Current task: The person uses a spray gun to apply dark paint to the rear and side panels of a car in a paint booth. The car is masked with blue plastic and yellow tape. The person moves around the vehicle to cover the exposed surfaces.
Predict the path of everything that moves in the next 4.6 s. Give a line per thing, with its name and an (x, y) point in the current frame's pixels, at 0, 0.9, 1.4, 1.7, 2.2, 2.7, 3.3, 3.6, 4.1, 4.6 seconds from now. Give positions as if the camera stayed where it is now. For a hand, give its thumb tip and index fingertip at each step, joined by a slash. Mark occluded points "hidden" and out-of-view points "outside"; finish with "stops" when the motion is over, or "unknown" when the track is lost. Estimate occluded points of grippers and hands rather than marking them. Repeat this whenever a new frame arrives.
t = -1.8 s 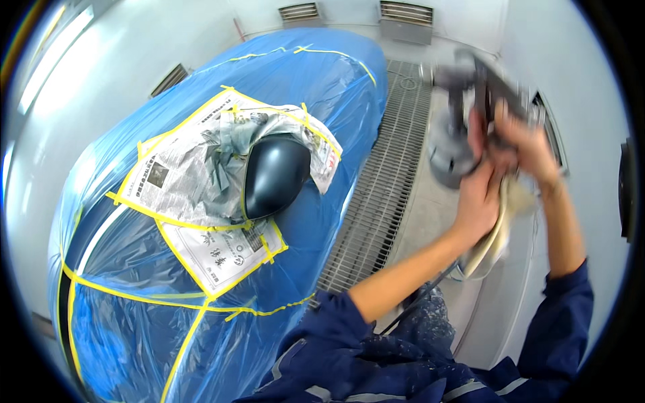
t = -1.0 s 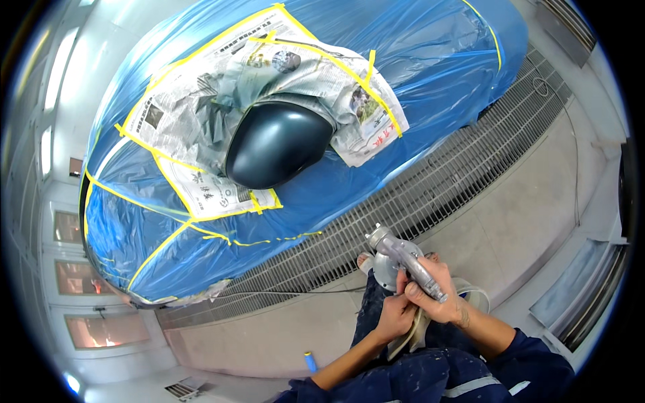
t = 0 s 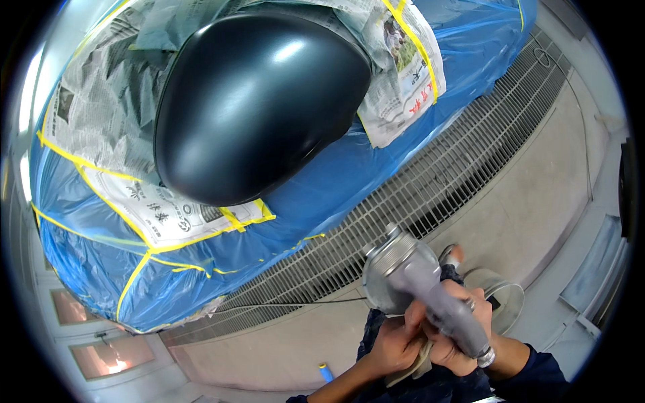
silver spray gun with paint cup: (415, 284) (384, 272) (393, 294) (424, 312) (492, 298) (514, 303) (516, 308) (515, 303) (519, 305) (466, 383)
gray air hose: (322, 302) (308, 289) (316, 302) (320, 337) (349, 337) (369, 332) (381, 336) (375, 339) (342, 386) (399, 371)
cream wiping cloth: (415, 365) (373, 360) (390, 375) (399, 383) (442, 365) (456, 363) (453, 369) (455, 364) (471, 366) (427, 370)
left hand: (428, 333)/(429, 326) (393, 322)/(396, 313) (404, 343)/(405, 332) (416, 353)/(423, 347) (471, 336)/(475, 330) (487, 338)/(490, 336) (482, 343)/(485, 340) (485, 339)/(487, 335) (493, 333)/(494, 327) (455, 353)/(452, 340)
right hand: (425, 343)/(421, 312) (376, 325)/(388, 293) (395, 341)/(395, 317) (425, 359)/(421, 342) (504, 294)/(490, 309) (526, 297)/(512, 310) (525, 302)/(510, 315) (523, 297)/(509, 311) (530, 311)/(511, 319) outside/(446, 393)

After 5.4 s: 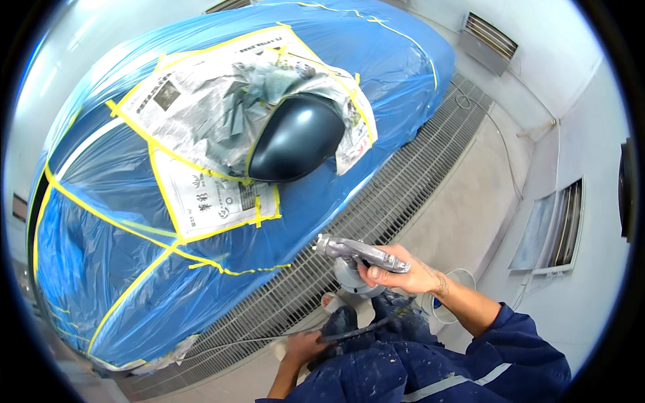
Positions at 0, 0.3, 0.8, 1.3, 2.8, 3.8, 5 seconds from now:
silver spray gun with paint cup: (355, 258) (365, 252) (425, 197) (435, 199) (303, 231) (359, 171) (412, 64)
gray air hose: (353, 333) (354, 323) (370, 307) (344, 307) (351, 326) (368, 272) (452, 193)
cream wiping cloth: (281, 351) (282, 342) (289, 336) (272, 345) (280, 317) hidden hidden
left hand: (334, 344)/(317, 343) (338, 338)/(322, 338) (345, 329)/(332, 326) (321, 327)/(309, 329) (337, 328)/(325, 321) (361, 297)/(346, 294) (442, 249)/(433, 255)
right hand: (367, 274)/(356, 272) (372, 270)/(365, 263) (439, 199)/(434, 218) (451, 199)/(436, 209) (305, 240)/(340, 268) (373, 169)/(382, 191) (417, 57)/(425, 76)

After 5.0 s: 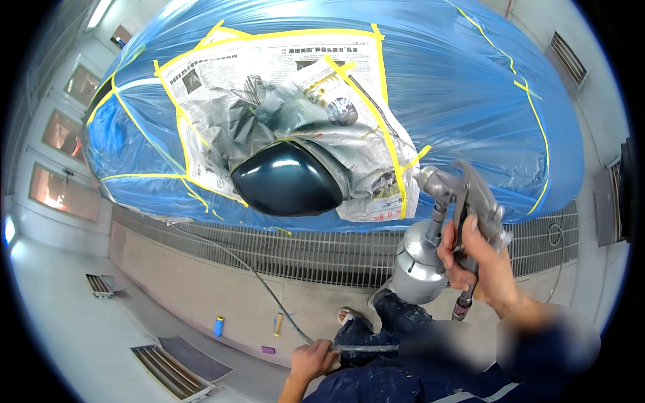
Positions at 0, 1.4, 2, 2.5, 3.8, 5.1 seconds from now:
silver spray gun with paint cup: (448, 217) (423, 258) (449, 258) (421, 285) (204, 304) (321, 306)
gray air hose: (348, 348) (352, 367) (378, 361) (336, 345) (238, 349) (260, 334)
cream wiping cloth: hidden (293, 378) (318, 389) (280, 353) (221, 332) hidden
left hand: (338, 353)/(328, 347) (322, 365)/(317, 360) (349, 371)/(341, 370) (320, 348)/(310, 349) (247, 346)/(242, 342) (251, 340)/(248, 339)
right hand: (462, 217)/(448, 246) (459, 248)/(431, 285) (461, 270)/(446, 282) (419, 305)/(414, 305) (194, 317)/(205, 311) (311, 325)/(316, 319)

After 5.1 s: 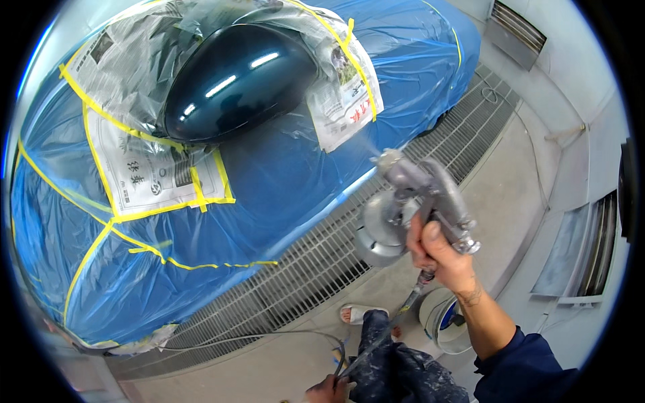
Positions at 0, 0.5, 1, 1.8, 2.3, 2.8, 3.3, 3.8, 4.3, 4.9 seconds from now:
silver spray gun with paint cup: (408, 199) (448, 273) (436, 299) (436, 303) (429, 322) (360, 370) (267, 387) (167, 335) (162, 281) (224, 377)
gray air hose: (358, 361) (349, 359) (367, 373) (335, 347) (339, 396) (218, 386) (198, 385) outside outside (195, 400)
left hand: (345, 387)/(340, 390) (324, 396)/(317, 394) (344, 401)/outside (344, 402)/outside outside outside outside outside/(230, 402) (244, 396)/(236, 387) (197, 401)/(197, 397)
right hand: (429, 227)/(416, 236) (457, 278)/(447, 275) (438, 305)/(436, 305) (437, 308)/(436, 308) (422, 324)/(425, 321) (349, 368)/(358, 364) (254, 386)/(265, 383) (162, 343)/(170, 337) (155, 293)/(168, 286) (193, 372)/(212, 364)

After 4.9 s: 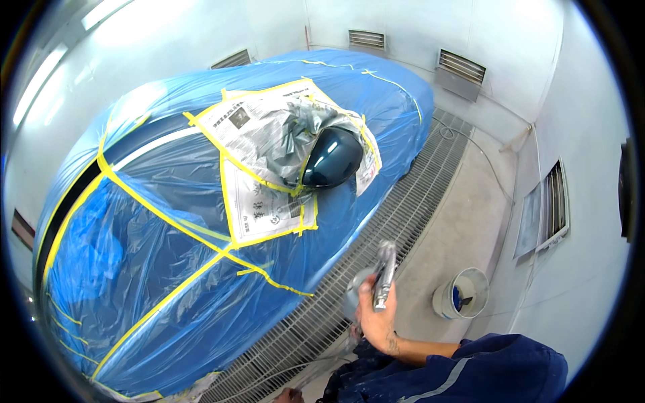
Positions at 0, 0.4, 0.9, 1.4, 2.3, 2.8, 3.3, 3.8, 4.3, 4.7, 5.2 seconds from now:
silver spray gun with paint cup: (377, 279) (276, 365) outside outside hidden hidden hidden hidden hidden hidden hidden
gray air hose: (322, 371) (339, 353) (296, 372) outside hidden hidden hidden hidden hidden hidden hidden
cream wiping cloth: (277, 397) (248, 391) hidden hidden hidden hidden hidden hidden hidden hidden hidden
left hand: (300, 400)/(295, 400) outside/(272, 391) outside unknown
right hand: (359, 289)/(365, 282) (283, 388)/(276, 378) outside unknown

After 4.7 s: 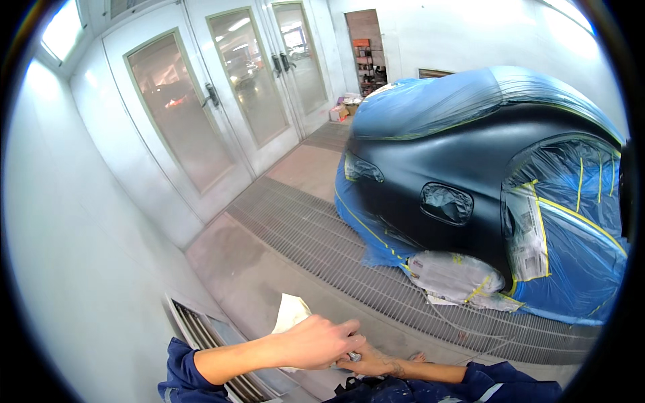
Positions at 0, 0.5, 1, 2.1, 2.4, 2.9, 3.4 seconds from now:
silver spray gun with paint cup: (349, 358) (336, 322) (335, 323) (332, 329) stops
cream wiping cloth: (291, 314) (331, 388) (364, 381) stops
left hand: (344, 358)/(350, 344) (338, 361)/(344, 356) (361, 356)/(366, 356) (360, 360)/(367, 356) (359, 362)/(365, 358) (360, 366)/(364, 361) (363, 367)/(366, 364)
right hand: (334, 364)/(331, 356) (334, 331)/(333, 335) (335, 332)/(332, 332) (333, 336)/(333, 340) (334, 335)/(333, 339) (332, 340)/(331, 342) (333, 339)/(336, 345)

